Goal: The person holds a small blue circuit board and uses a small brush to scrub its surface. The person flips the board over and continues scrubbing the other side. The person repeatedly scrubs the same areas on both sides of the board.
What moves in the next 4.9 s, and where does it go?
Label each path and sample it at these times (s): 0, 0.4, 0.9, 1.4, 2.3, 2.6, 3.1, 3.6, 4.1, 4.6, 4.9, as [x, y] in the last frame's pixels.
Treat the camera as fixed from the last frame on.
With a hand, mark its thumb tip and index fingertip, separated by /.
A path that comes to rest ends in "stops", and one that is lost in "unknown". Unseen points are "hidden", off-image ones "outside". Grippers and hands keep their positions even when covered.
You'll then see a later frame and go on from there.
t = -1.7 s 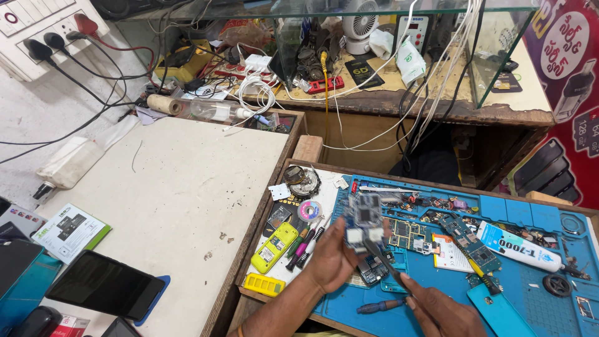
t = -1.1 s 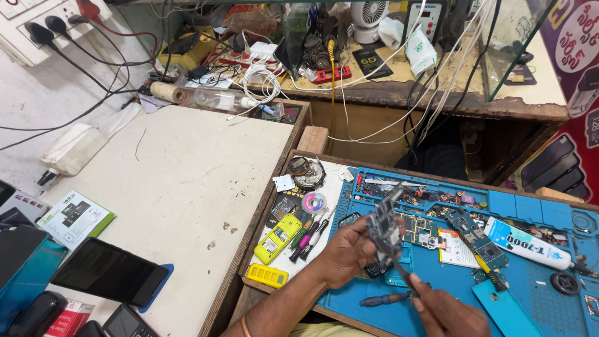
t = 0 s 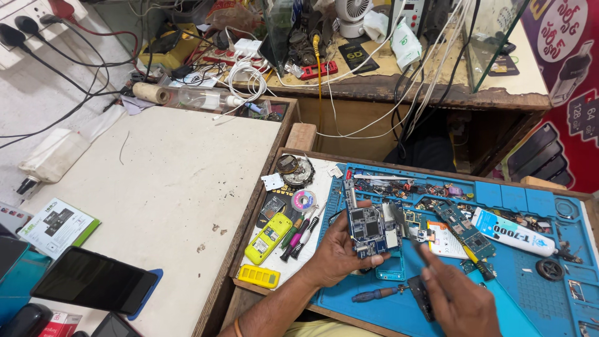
small blue circuit board: [372, 230] [367, 226] [365, 225] [355, 214] [362, 231] [377, 248] [375, 246] [384, 262] [365, 232] [372, 248] [373, 249]
small dark toothbrush-style brush: [418, 250] [416, 245] [411, 250] [414, 251] [403, 258] [406, 260] [397, 275] [409, 251] [392, 272] [400, 261] [423, 244]
left hand: [379, 262]/[371, 204] [378, 259]/[365, 201] [376, 259]/[364, 198] [352, 232]/[350, 187] [342, 231]/[361, 190] [362, 257]/[376, 204] [361, 256]/[372, 202] [371, 276]/[386, 219] [348, 237]/[368, 204] [349, 240]/[384, 229] [351, 243]/[384, 226]
right hand: [423, 273]/[426, 247] [423, 273]/[426, 246] [420, 276]/[419, 247] [422, 275]/[423, 253] [414, 281]/[413, 256] [417, 283]/[416, 259] [402, 293]/[402, 265] [418, 276]/[419, 255] [406, 295]/[403, 267] [411, 284]/[410, 256] [431, 270]/[432, 246]

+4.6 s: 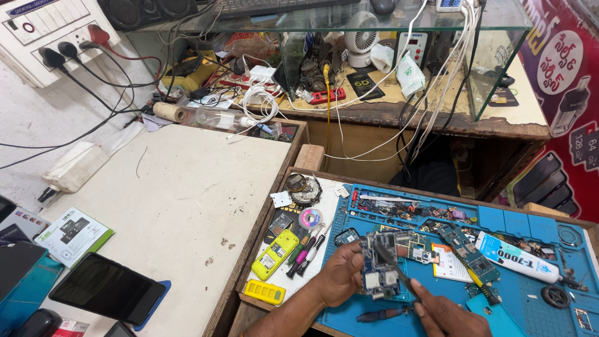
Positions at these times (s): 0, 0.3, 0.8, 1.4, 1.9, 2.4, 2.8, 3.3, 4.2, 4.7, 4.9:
small blue circuit board: [379, 265] [380, 265] [377, 259] [372, 258] [379, 262] [359, 234] [360, 234] [383, 263] [386, 267] [363, 243] [363, 242]
small dark toothbrush-style brush: [406, 282] [428, 265] [440, 259] [427, 264] [416, 272] [402, 278] [397, 291] [410, 280] [413, 283] [405, 275] [404, 274]
left hand: [358, 255]/[391, 248] [360, 258]/[391, 245] [352, 250]/[388, 242] [345, 249]/[387, 238] [359, 256]/[389, 240] [341, 239]/[364, 215] [335, 229]/[360, 208] [370, 276]/[380, 219] [380, 292]/[383, 226] [349, 257]/[356, 207] [349, 256]/[355, 207]
right hand: [416, 305]/[416, 277] [437, 291]/[437, 267] [447, 289]/[450, 267] [436, 293]/[437, 270] [426, 299]/[428, 274] [416, 305]/[413, 276] [415, 317]/[407, 288] [420, 300]/[422, 280] [417, 300]/[420, 280] [415, 300]/[416, 275] [414, 303]/[416, 277]

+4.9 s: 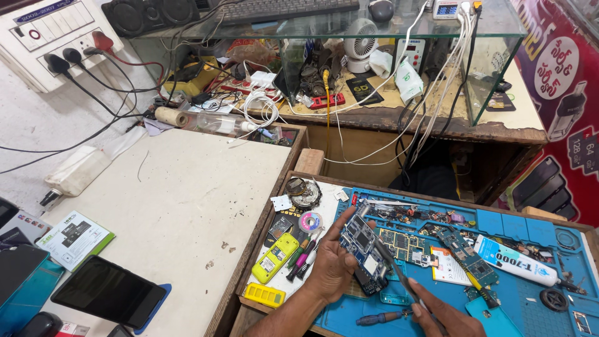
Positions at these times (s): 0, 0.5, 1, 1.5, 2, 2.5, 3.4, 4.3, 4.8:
small blue circuit board: [363, 245] [362, 241] [366, 244] [391, 283] [373, 259] [366, 258] [378, 261] [366, 239] [385, 263]
small dark toothbrush-style brush: [403, 278] [404, 280] [408, 277] [417, 272] [440, 263] [432, 261] [421, 275] [392, 292] [401, 297]
left hand: [349, 259]/[355, 210] [368, 262]/[351, 207] [368, 267]/[357, 209] [379, 307]/[391, 240] [347, 265]/[382, 237] [335, 242]/[381, 239] [354, 258]/[385, 247] [359, 253]/[361, 212] [377, 277]/[380, 226]
right hand: [413, 307]/[416, 281] [414, 306]/[416, 282] [417, 303]/[419, 276] [426, 299]/[427, 278] [447, 288]/[451, 270] [441, 289]/[444, 269] [427, 297]/[431, 274] [406, 314]/[404, 292] [405, 310]/[406, 288]

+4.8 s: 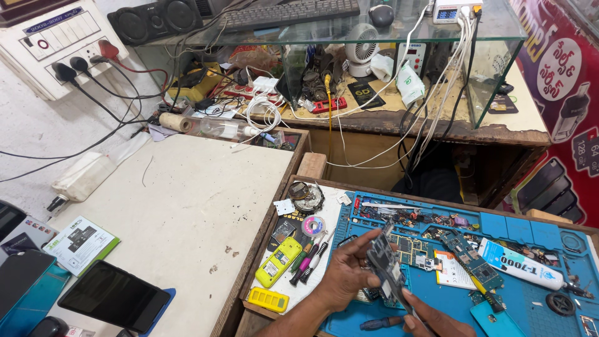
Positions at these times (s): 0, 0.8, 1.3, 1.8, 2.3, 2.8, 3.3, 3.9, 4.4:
small blue circuit board: [386, 267] [385, 272] [363, 243] [360, 235] [365, 241] [372, 251] [388, 273] [376, 259] [376, 266]
small dark toothbrush-style brush: [404, 301] [413, 278] [408, 284] [404, 288] [411, 279] [411, 279] [414, 283] [412, 281] [406, 284]
left hand: [379, 281]/[381, 230] [364, 267]/[386, 236] [357, 251]/[355, 212] [360, 248]/[346, 209] [357, 251]/[362, 213] [356, 252]/[366, 216] [370, 266]/[384, 241] [356, 254]/[387, 242] [351, 253]/[385, 252]
right hand: [408, 314]/[409, 292] [422, 303]/[425, 281] [418, 310]/[418, 285] [419, 313]/[416, 286] [423, 304]/[423, 282] [423, 306]/[424, 281] [423, 310]/[421, 284] [423, 308]/[424, 280] [419, 315]/[418, 285]

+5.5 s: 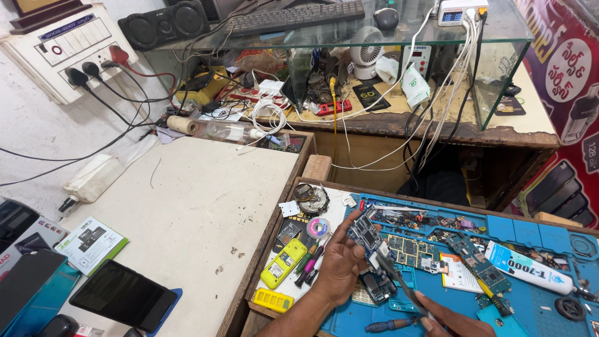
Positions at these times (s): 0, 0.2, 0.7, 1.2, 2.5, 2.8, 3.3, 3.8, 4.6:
small blue circuit board: [369, 241] [382, 258] [385, 261] [370, 242] [372, 243] [369, 242] [366, 241] [382, 259] [392, 274]
left hand: [362, 249]/[360, 212] [376, 270]/[375, 224] [382, 280]/[378, 224] [372, 256]/[356, 211] [372, 261]/[358, 214] [364, 256]/[355, 211] [357, 252]/[355, 210] [367, 265]/[375, 222] [380, 279]/[389, 233]
right hand: [428, 318]/[425, 295] [423, 316]/[421, 294] [423, 306]/[425, 284] [423, 312]/[424, 290] [428, 312]/[428, 289] [428, 311]/[427, 287] [429, 317]/[427, 293] [429, 309]/[427, 287] [425, 313]/[426, 286]

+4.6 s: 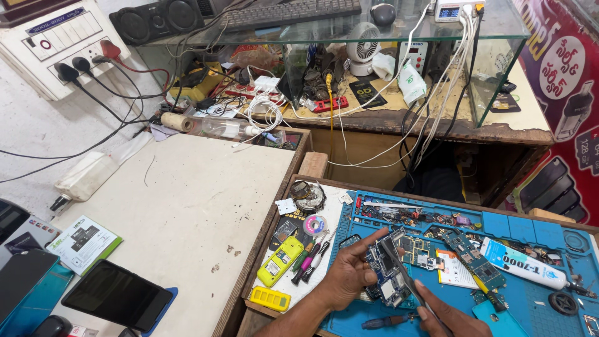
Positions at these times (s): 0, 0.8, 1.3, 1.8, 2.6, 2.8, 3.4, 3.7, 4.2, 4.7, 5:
small blue circuit board: [388, 271] [391, 275] [371, 251] [355, 244] [384, 283] [385, 284] [393, 282] [397, 287] [398, 293] stops
small dark toothbrush-style brush: [410, 283] [414, 282] [404, 289] [444, 268] [459, 266] [452, 267] [463, 268] [468, 268] [472, 271] stops
left hand: [376, 276]/[385, 230] [378, 282]/[390, 234] [353, 255]/[362, 216] [325, 223]/[372, 230] [364, 246]/[401, 266] [366, 247]/[402, 267] [354, 249]/[403, 272] [368, 249]/[407, 278] [372, 258]/[406, 285] [374, 262]/[405, 287] [374, 262]/[404, 290]
right hand: [420, 309]/[422, 283] [422, 303]/[423, 278] [420, 317]/[420, 291] [453, 307]/[449, 285] [441, 307]/[450, 284] [439, 309]/[447, 286] [448, 304]/[459, 284] [453, 304]/[463, 284] [456, 305]/[466, 287] stops

